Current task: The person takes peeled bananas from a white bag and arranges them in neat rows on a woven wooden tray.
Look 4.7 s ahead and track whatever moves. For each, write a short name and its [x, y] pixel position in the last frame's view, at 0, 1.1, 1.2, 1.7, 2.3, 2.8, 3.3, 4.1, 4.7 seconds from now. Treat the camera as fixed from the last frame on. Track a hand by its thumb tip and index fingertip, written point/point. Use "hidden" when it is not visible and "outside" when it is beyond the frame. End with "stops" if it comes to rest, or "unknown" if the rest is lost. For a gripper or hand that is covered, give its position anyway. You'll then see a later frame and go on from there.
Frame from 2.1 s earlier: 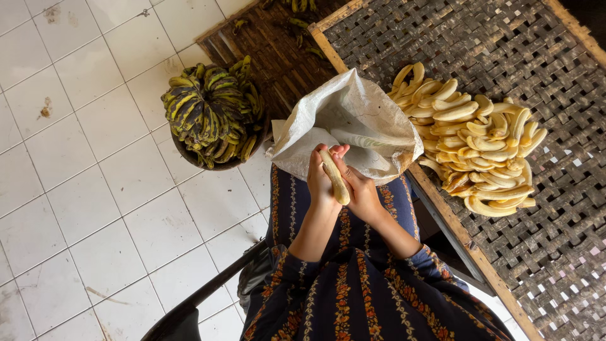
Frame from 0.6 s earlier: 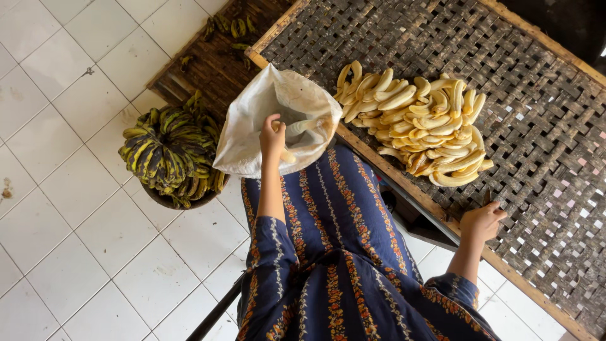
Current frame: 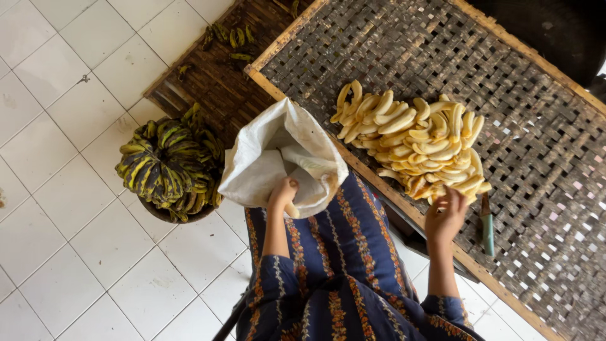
white woven sack: [282, 159] [256, 127] stops
peeled banana half: [291, 207] [247, 134] [245, 130] [253, 151] [227, 113] [269, 62] [273, 70] [278, 78] [278, 78]
peeled banana half: hidden [248, 95] [252, 69] [266, 68] [264, 49] [275, 49] [282, 70] stops
peeled banana half: hidden hidden hidden hidden hidden hidden hidden [305, 75] [285, 41]
peeled banana half: hidden hidden hidden hidden hidden hidden hidden [302, 92] [269, 80]
left hand: [297, 184]/[296, 183] [248, 126]/[247, 109] [242, 118]/[243, 108] [244, 133]/[254, 136] [221, 92]/[246, 87] [266, 64]/[264, 60] [275, 75]/[277, 71] [302, 80]/[306, 78] [266, 76]/[263, 71]
right hand: [442, 198]/[445, 186] [263, 102]/[260, 98] [267, 70]/[265, 69] [280, 73]/[278, 71] [229, 111]/[210, 87] [285, 60]/[279, 44] [309, 71]/[310, 55] [298, 69]/[302, 62] [290, 48]/[283, 31]

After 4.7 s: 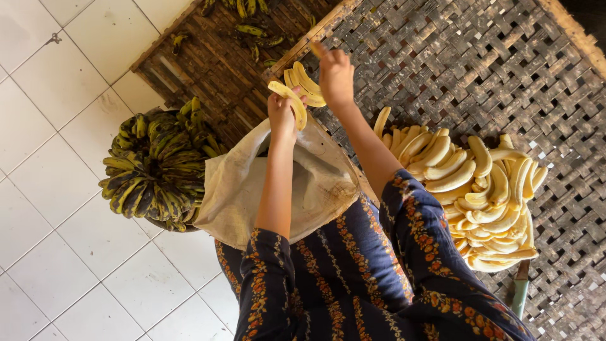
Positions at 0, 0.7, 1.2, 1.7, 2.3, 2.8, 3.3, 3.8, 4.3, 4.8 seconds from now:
peeled banana half: [319, 51] [318, 76] [317, 93] stops
peeled banana half: [293, 101] [326, 79] [329, 74] [324, 86] stops
peeled banana half: hidden hidden hidden hidden [356, 149] [336, 89] [338, 83] [329, 76] stops
peeled banana half: hidden hidden hidden hidden hidden hidden hidden hidden [427, 148] [378, 115]
peeled banana half: hidden hidden hidden hidden hidden hidden hidden hidden [408, 150] [348, 107]
left hand: [290, 98]/[286, 88] [322, 73]/[317, 65] [313, 60]/[321, 52] [311, 64]/[314, 50] [342, 155]/[339, 156] [337, 140]/[328, 138] [338, 135]/[326, 141] [400, 160]/[396, 149] [411, 158]/[403, 143] [360, 118]/[357, 115]
right hand: [326, 65]/[319, 44] [337, 68]/[335, 64] [339, 76]/[334, 67] [375, 81]/[373, 71] [360, 158]/[371, 146] [350, 97]/[349, 91] [347, 87]/[349, 79] [449, 159]/[465, 166] [423, 156]/[443, 144] [375, 103]/[382, 104]

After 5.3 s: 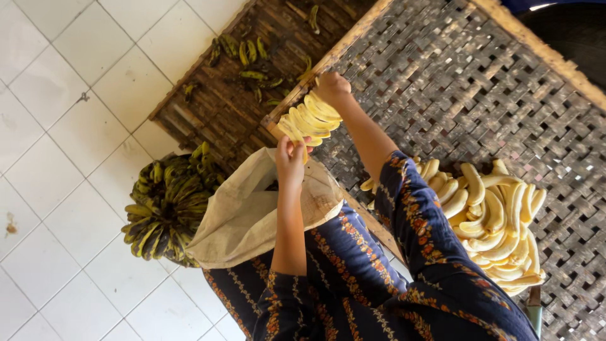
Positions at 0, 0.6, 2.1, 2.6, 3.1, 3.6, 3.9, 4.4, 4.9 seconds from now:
peeled banana half: [294, 135] [324, 84] [333, 83] stops
peeled banana half: hidden hidden [401, 155] [357, 114] [356, 93] [342, 63] [337, 75] [341, 69] [341, 69]
peeled banana half: hidden hidden hidden [349, 112] [347, 103] [328, 118] [337, 117] [345, 69] [347, 69]
left hand: [301, 141]/[300, 135] [319, 97]/[307, 83] [384, 135]/[383, 128] [358, 117]/[363, 117] [343, 108]/[347, 105] [335, 114]/[329, 109] [334, 118]/[332, 112] [345, 115]/[339, 105] [355, 124]/[355, 117]
right hand: [313, 88]/[324, 85] [335, 75]/[333, 76] [407, 164]/[403, 145] [366, 114]/[364, 116] [349, 103]/[356, 106] [345, 70]/[345, 66] [343, 74]/[344, 72] [348, 93]/[343, 76] [374, 80]/[354, 60]

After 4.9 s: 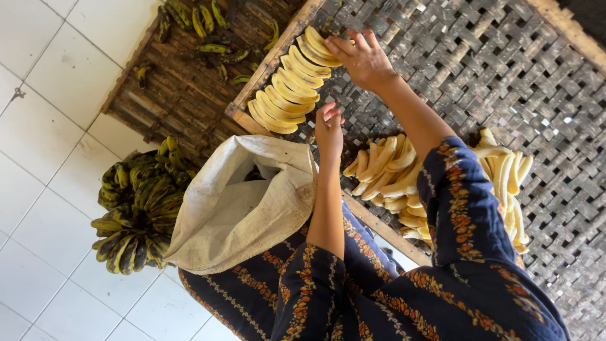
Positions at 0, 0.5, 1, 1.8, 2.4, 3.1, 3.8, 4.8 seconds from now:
peeled banana half: hidden hidden [364, 111] [327, 39] [332, 30] stops
peeled banana half: hidden hidden [342, 109] [321, 120] [325, 116] [334, 29] [338, 19] [338, 19]
left hand: [336, 114]/[334, 105] [348, 122]/[347, 114] [357, 110]/[352, 102] [325, 110]/[321, 103] [322, 108]/[316, 100] [335, 101]/[330, 87] [356, 138]/[351, 138] [334, 115]/[335, 106]
right hand: [353, 61]/[328, 38] [400, 159]/[384, 142] [356, 108]/[355, 106] [318, 68]/[298, 61] [337, 50]/[329, 20] [339, 48]/[326, 36] [382, 165]/[365, 143] [355, 12]/[353, 9]

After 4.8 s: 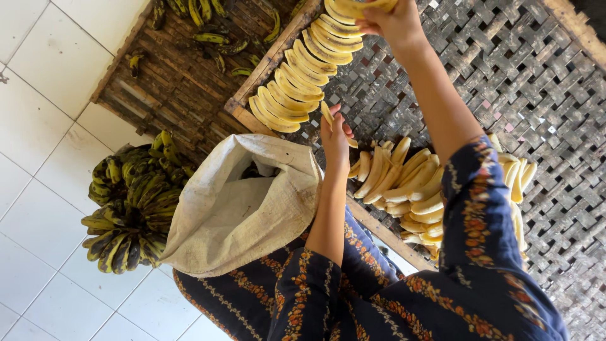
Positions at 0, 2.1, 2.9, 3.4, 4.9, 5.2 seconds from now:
peeled banana half: [335, 124] [368, 8] hidden hidden outside outside
peeled banana half: hidden hidden [361, 155] [349, 112] [327, 65] [331, 47]
left hand: [339, 117]/[340, 108] [324, 109]/[325, 97] [341, 121]/[342, 112] [353, 117]/[353, 111] [323, 72]/[323, 59] [334, 74]/[331, 64]
right hand: [366, 10]/[364, 7] [365, 40]/[373, 11] [381, 157]/[377, 148] [359, 128]/[358, 110] [337, 63]/[335, 46] [335, 61]/[328, 51]

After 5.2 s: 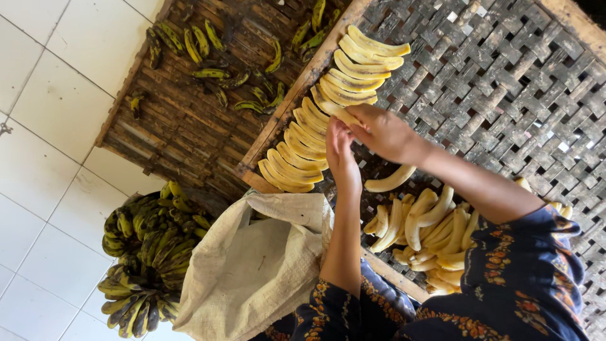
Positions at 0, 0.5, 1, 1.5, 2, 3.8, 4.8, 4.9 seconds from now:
peeled banana half: [391, 180] [391, 180] [391, 180] [390, 151] [388, 148] hidden hidden hidden
peeled banana half: hidden hidden hidden hidden hidden hidden [404, 168] [384, 161]
left hand: [345, 134]/[341, 117] [361, 137]/[360, 121] [370, 127]/[358, 118] [360, 129]/[357, 116] [387, 159]/[387, 140] [337, 132]/[326, 116] [411, 179]/[407, 160] [392, 166]/[386, 147]

